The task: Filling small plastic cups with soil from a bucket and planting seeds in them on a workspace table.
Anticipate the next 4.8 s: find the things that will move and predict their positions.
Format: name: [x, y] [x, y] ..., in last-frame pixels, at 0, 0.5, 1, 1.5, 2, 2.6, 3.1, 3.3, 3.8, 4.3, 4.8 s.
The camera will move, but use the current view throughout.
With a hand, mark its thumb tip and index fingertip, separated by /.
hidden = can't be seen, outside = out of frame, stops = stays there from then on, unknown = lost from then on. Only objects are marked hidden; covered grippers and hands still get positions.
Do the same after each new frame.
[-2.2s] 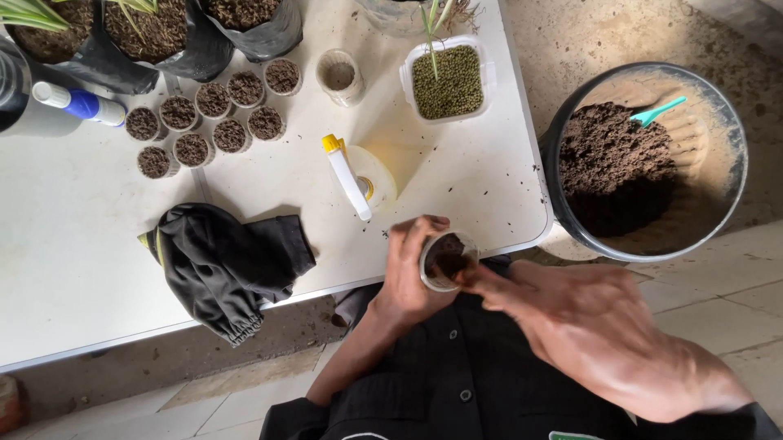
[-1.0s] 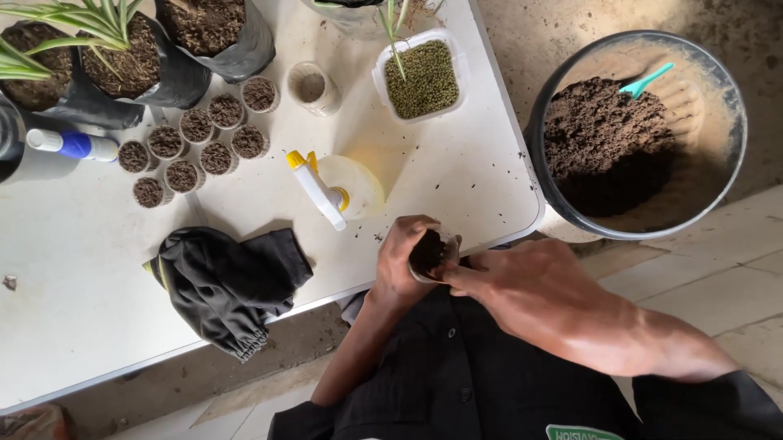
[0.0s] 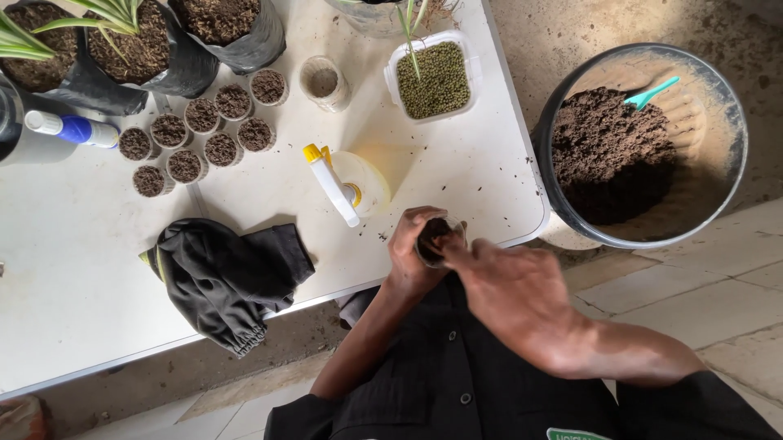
small clear plastic cup of soil: [438, 243] [446, 230] [445, 206] [435, 172] [436, 163] [436, 163] [436, 163] [436, 163] [436, 163] [437, 158] [436, 157]
pink plastic spoon: [438, 247] [441, 256] [484, 208] [586, 203] [590, 200] [600, 202] stops
left hand: [458, 228]/[421, 213] [458, 226]/[435, 215] [472, 210]/[429, 177] [448, 181]/[435, 144] [448, 185]/[414, 155] [441, 173]/[399, 138] [452, 167]/[424, 133] [452, 167]/[423, 133] [453, 164]/[423, 131] [452, 165]/[410, 125] [452, 166]/[415, 130]
right hand: [474, 258]/[456, 239] [473, 263]/[452, 264] [515, 230]/[495, 225] [607, 201]/[586, 198] [599, 176]/[621, 178] [444, 101]/[440, 84] [446, 90]/[443, 85] [444, 90]/[444, 84] [431, 91]/[432, 83] [432, 142]/[430, 140] [445, 149]/[429, 142]

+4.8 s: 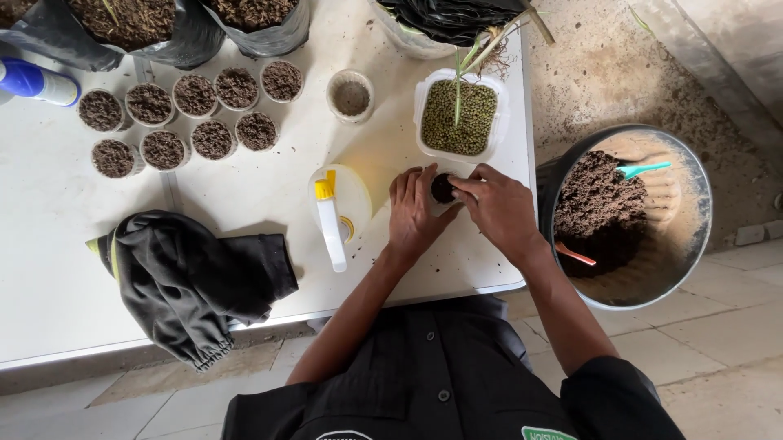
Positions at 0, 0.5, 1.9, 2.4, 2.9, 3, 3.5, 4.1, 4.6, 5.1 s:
left hand: [460, 204]/[434, 163] [452, 200]/[438, 179] [455, 199]/[433, 175] [451, 202]/[426, 167] stops
right hand: [461, 191]/[447, 180] [465, 201]/[455, 197] [468, 138]/[477, 138] [450, 180]/[449, 178] [461, 183]/[448, 182] [463, 185]/[449, 182] [462, 182]/[448, 183] [459, 183]/[443, 183] [461, 184]/[443, 185] [460, 190]/[440, 189]

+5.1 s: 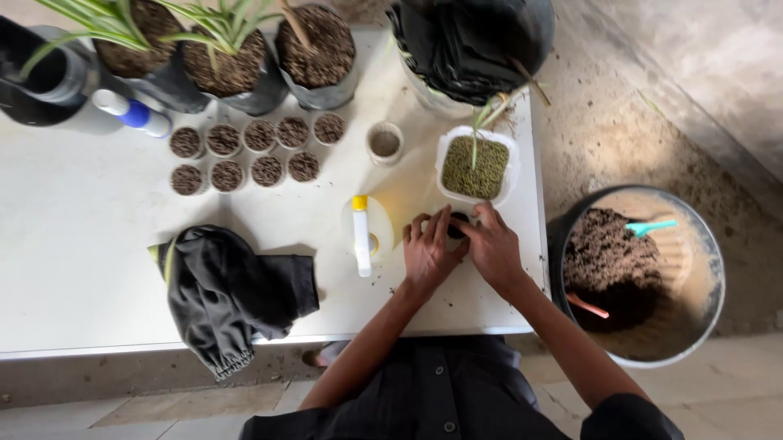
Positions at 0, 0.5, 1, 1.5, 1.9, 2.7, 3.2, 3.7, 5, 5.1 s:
right hand: [474, 229]/[456, 227] [477, 234]/[462, 233] [478, 234]/[464, 234] [476, 235]/[464, 242] [479, 226]/[460, 229] [485, 223]/[470, 225] [477, 182]/[478, 180] [469, 197]/[478, 193] [473, 224]/[470, 234] [476, 224]/[470, 234]

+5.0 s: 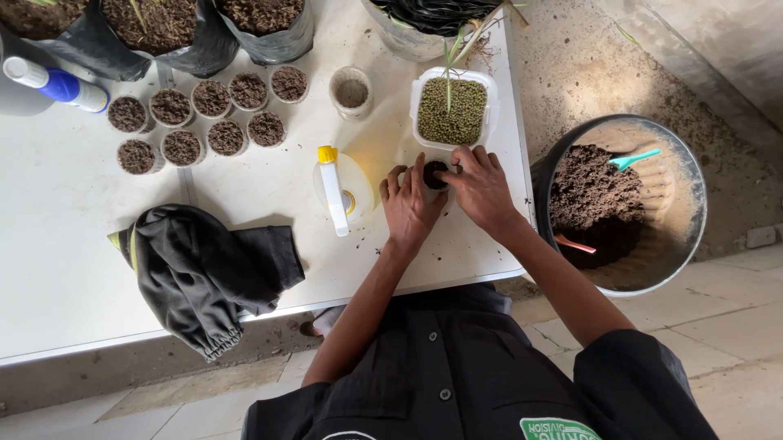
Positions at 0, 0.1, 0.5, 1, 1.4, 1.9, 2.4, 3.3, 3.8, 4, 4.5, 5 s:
small clear plastic cup of soil: [436, 176] [436, 175] [434, 176] [447, 185] [472, 190] [535, 222] [563, 220] [562, 219] [522, 224] [489, 236] [461, 260] [475, 267]
pink plastic spoon: [575, 244] [575, 244] [575, 244] [567, 241] [561, 239] [598, 226] [588, 198] [624, 191] [542, 224] [502, 235] [455, 275] [472, 292]
left hand: [441, 190]/[420, 154] [441, 191]/[420, 154] [441, 190]/[420, 155] [451, 196]/[438, 165] [479, 202]/[464, 172] [539, 234]/[532, 201] [567, 230]/[564, 202] [565, 234]/[563, 199] [541, 236]/[517, 199] [508, 244]/[485, 213] [476, 267]/[450, 241] [487, 270]/[459, 252]
right hand: [453, 172]/[451, 184] [457, 172]/[452, 183] [450, 175]/[446, 183] [569, 186]/[560, 176] [553, 238]/[558, 233] [595, 216]/[597, 217] [585, 195]/[581, 194] [628, 187]/[618, 186] [572, 225]/[557, 219] [541, 227]/[530, 227] [496, 279]/[470, 260] [543, 281]/[483, 271]

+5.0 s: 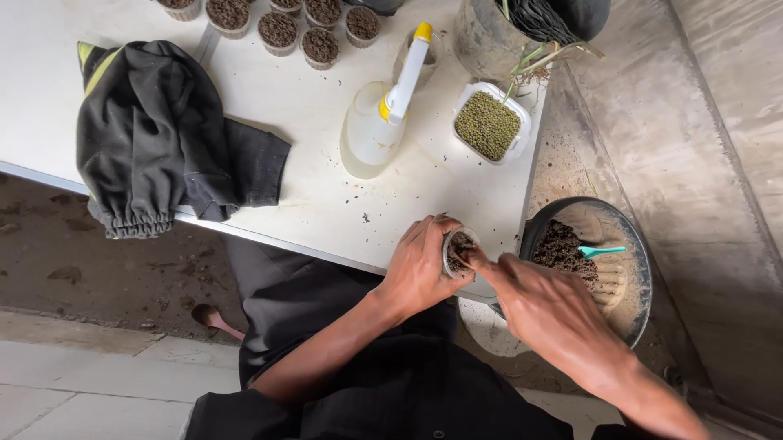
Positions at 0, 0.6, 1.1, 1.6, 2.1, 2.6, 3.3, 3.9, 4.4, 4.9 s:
small clear plastic cup of soil: [461, 253] [453, 269] [440, 259] [444, 252] [448, 262] [456, 264] [449, 261] [453, 258] [463, 263] [523, 250]
pink plastic spoon: [467, 255] [458, 273] [450, 284] [453, 255] [456, 264] [463, 285] [457, 272] [453, 261] [479, 282] [559, 261]
left hand: [470, 263]/[455, 229] [465, 273]/[452, 245] [453, 266]/[435, 238] [456, 255]/[440, 225] [467, 262]/[434, 245] [473, 270]/[448, 246] [464, 268]/[450, 236] [468, 270]/[445, 238] [484, 271]/[466, 239] [532, 267]/[525, 226]
right hand: [527, 284]/[475, 252] [506, 287]/[458, 280] [490, 297]/[453, 285] [497, 275]/[467, 267] [495, 291]/[449, 265] [515, 299]/[464, 283] [503, 292]/[454, 273] [498, 290]/[462, 262] [513, 301]/[475, 284] [567, 273]/[567, 268]

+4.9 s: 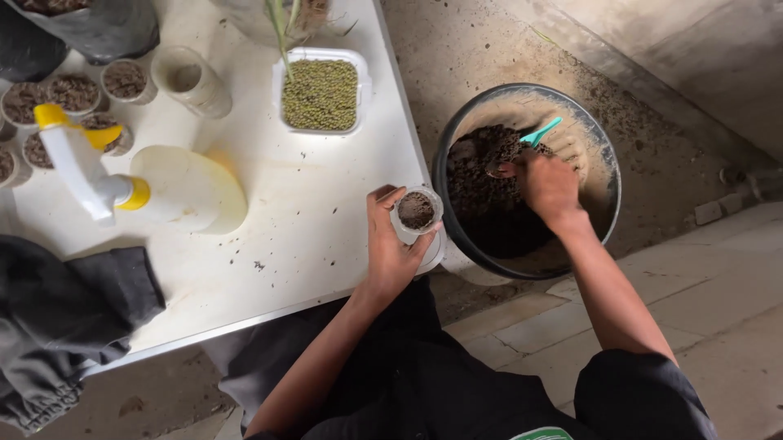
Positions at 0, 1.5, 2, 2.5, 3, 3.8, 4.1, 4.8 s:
pink plastic spoon: [504, 171] [474, 141] [470, 157] [478, 146] [478, 163] [474, 176] [476, 176] [476, 160]
left hand: [436, 223]/[402, 189] [443, 223]/[411, 192] [442, 228]/[414, 196] [445, 229]/[419, 197] [441, 227]/[413, 198] stops
right hand: [516, 179]/[516, 172] [486, 149]/[475, 142] [491, 171]/[481, 166] [498, 154]/[479, 152] [496, 177]/[479, 177] [492, 176]/[485, 176] [498, 187]/[487, 169] [498, 166]/[489, 165]

